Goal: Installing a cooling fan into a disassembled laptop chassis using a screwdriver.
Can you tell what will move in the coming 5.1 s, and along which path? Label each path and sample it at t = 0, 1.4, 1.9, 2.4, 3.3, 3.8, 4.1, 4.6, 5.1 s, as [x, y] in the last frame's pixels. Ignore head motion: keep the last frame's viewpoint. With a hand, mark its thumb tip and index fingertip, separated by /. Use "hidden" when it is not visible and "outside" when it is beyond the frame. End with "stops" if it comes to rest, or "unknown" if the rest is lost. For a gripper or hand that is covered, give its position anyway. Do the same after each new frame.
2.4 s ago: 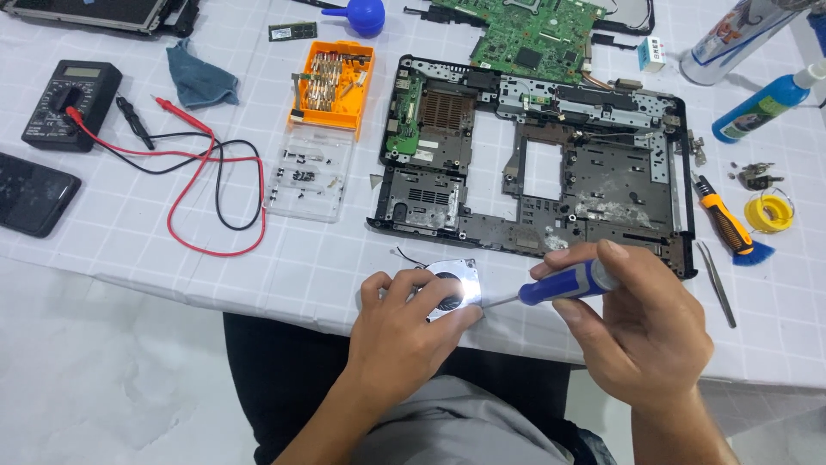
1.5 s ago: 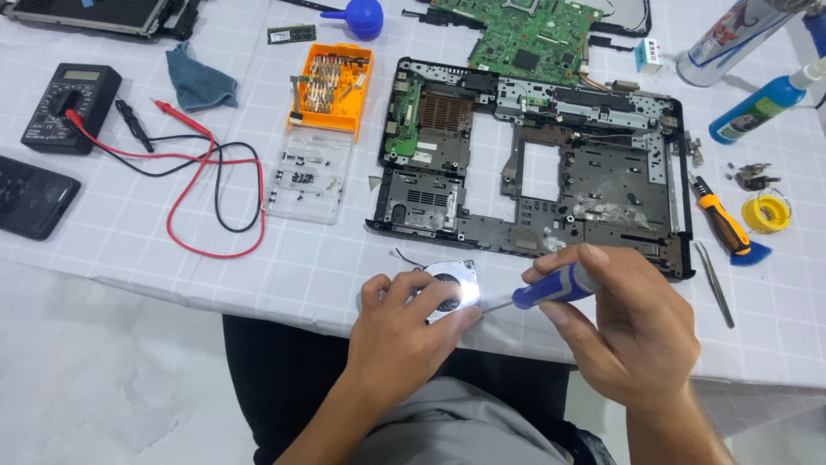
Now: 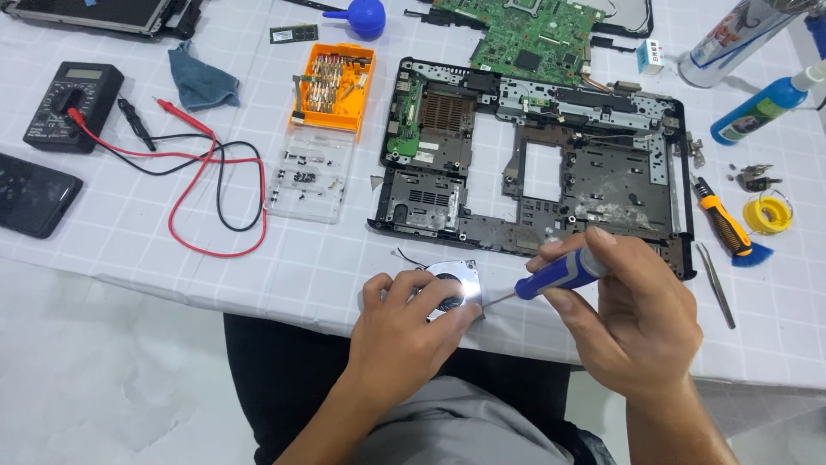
blue and grey screwdriver: [552, 276] [555, 275] [564, 280] [562, 280] [560, 279] [559, 281] [554, 283] [553, 283] [525, 289]
right hand: [553, 293]/[597, 235] [555, 290]/[599, 232] [565, 297]/[615, 237] [563, 299]/[612, 239] [562, 294]/[610, 234] [561, 298]/[608, 241] [547, 296]/[599, 246] [553, 292]/[596, 251] [556, 295]/[563, 267]

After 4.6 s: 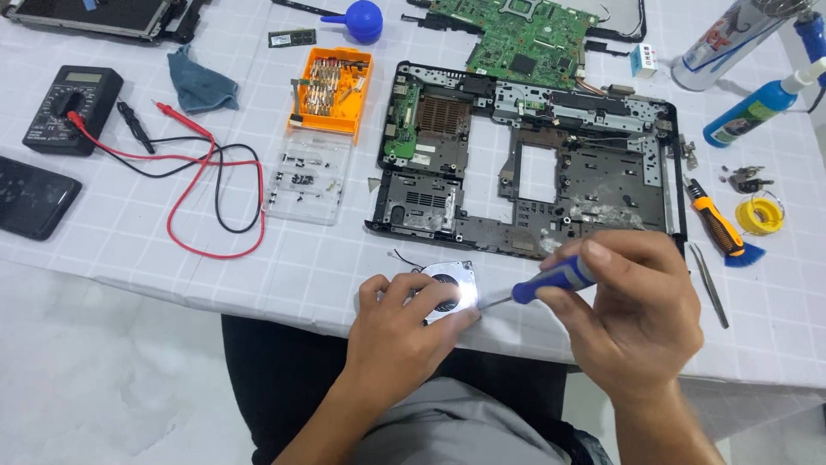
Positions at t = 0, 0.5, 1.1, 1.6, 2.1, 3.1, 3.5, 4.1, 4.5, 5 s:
blue and grey screwdriver: [547, 282] [520, 287] [522, 282] [534, 281] [515, 285] [518, 286] [525, 288] [534, 283] [528, 286] [517, 281]
right hand: [548, 291]/[588, 250] [549, 293]/[555, 265] [550, 283]/[569, 270] [535, 281]/[581, 271] [534, 283]/[554, 268] [533, 280]/[562, 263] [513, 297]/[567, 278] [548, 280]/[589, 266] [532, 286]/[577, 269] [547, 281]/[564, 259]

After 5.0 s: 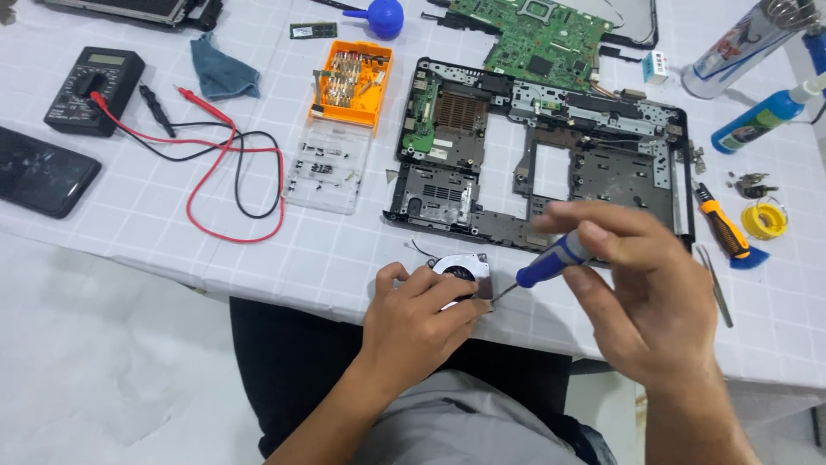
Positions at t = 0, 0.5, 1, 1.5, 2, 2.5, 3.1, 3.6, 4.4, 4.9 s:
blue and grey screwdriver: [546, 265] [551, 269] [549, 276] [566, 273] [628, 266] [612, 230] [387, 193] [371, 192] [546, 225] [544, 234]
left hand: [474, 305]/[484, 305] [477, 304]/[482, 306] [475, 304]/[485, 306] [471, 304]/[485, 307] [473, 302]/[487, 309] [462, 303]/[495, 304] [461, 306]/[471, 302] [462, 310]/[464, 306] [390, 251]/[389, 223] [405, 260]/[411, 245]
right hand: [574, 266]/[595, 243] [554, 273]/[598, 250] [555, 276]/[593, 262] [563, 279]/[616, 257] [653, 264]/[677, 237] [649, 237]/[718, 246] [409, 208]/[446, 193] [391, 210]/[424, 192] [595, 214]/[627, 201] [589, 219]/[624, 209]

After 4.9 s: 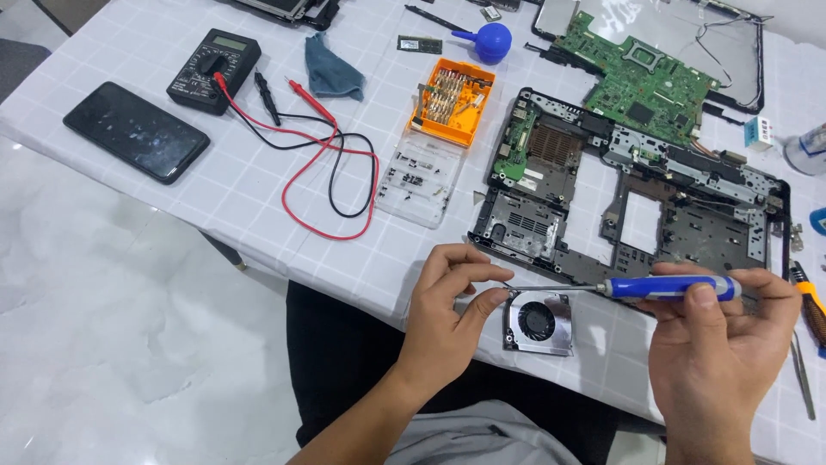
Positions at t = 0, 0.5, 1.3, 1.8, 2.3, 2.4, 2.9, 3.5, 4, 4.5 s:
blue and grey screwdriver: [640, 288] [640, 290] [636, 293] [633, 296] [635, 296] [638, 298] [657, 335] [629, 339] stops
left hand: [504, 290]/[510, 276] [507, 291]/[511, 285] [506, 291]/[511, 285] [508, 291]/[511, 284] [512, 295]/[513, 281] [512, 295]/[509, 271] [515, 315]/[530, 280] [520, 326]/[536, 296] [517, 319]/[534, 297] [505, 333]/[518, 312]
right hand: [698, 284]/[739, 281] [699, 285]/[739, 283] [696, 291]/[730, 284] [693, 285]/[714, 289] [697, 289]/[716, 289] [703, 288]/[721, 289] [717, 336]/[780, 326] [661, 359]/[727, 330] [654, 358]/[721, 328] [661, 353]/[727, 323]

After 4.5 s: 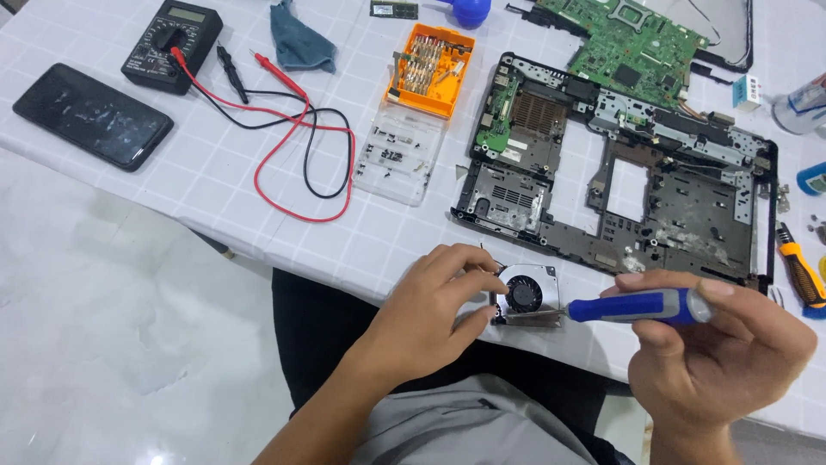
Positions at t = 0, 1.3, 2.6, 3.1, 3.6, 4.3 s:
blue and grey screwdriver: [614, 307] [618, 307] [620, 309] [614, 325] stops
left hand: [491, 311]/[503, 290] [500, 329]/[499, 312] [507, 320]/[506, 317] [510, 320]/[508, 317] [509, 323]/[505, 317] [505, 327]/[506, 309]
right hand: [647, 325]/[715, 291] [649, 322]/[726, 290] [650, 325]/[725, 294] [638, 344]/[714, 315] [641, 346]/[690, 309] [649, 343]/[712, 317]

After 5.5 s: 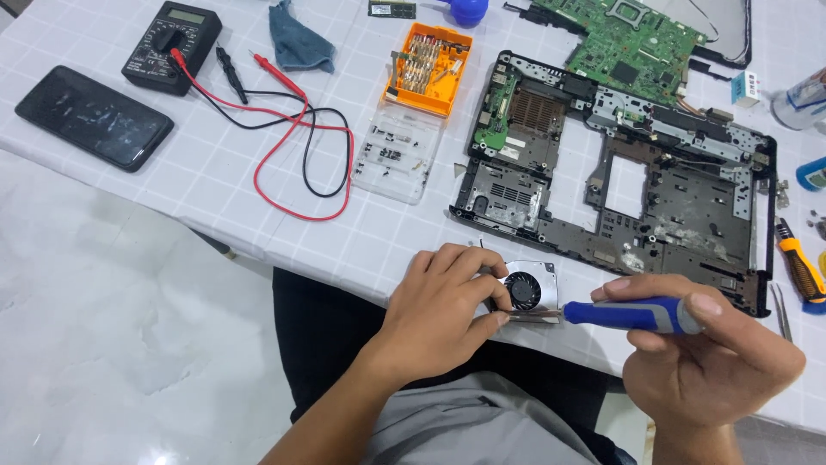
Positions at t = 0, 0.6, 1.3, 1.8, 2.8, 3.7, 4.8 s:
blue and grey screwdriver: [608, 314] [601, 324] [586, 324] [608, 312] [622, 307] [627, 306] [612, 303]
right hand: [648, 333]/[704, 305] [637, 341]/[679, 307] [609, 343]/[656, 311] [635, 330]/[709, 305] [654, 320]/[734, 297] [642, 311]/[751, 298] [623, 312]/[728, 292]

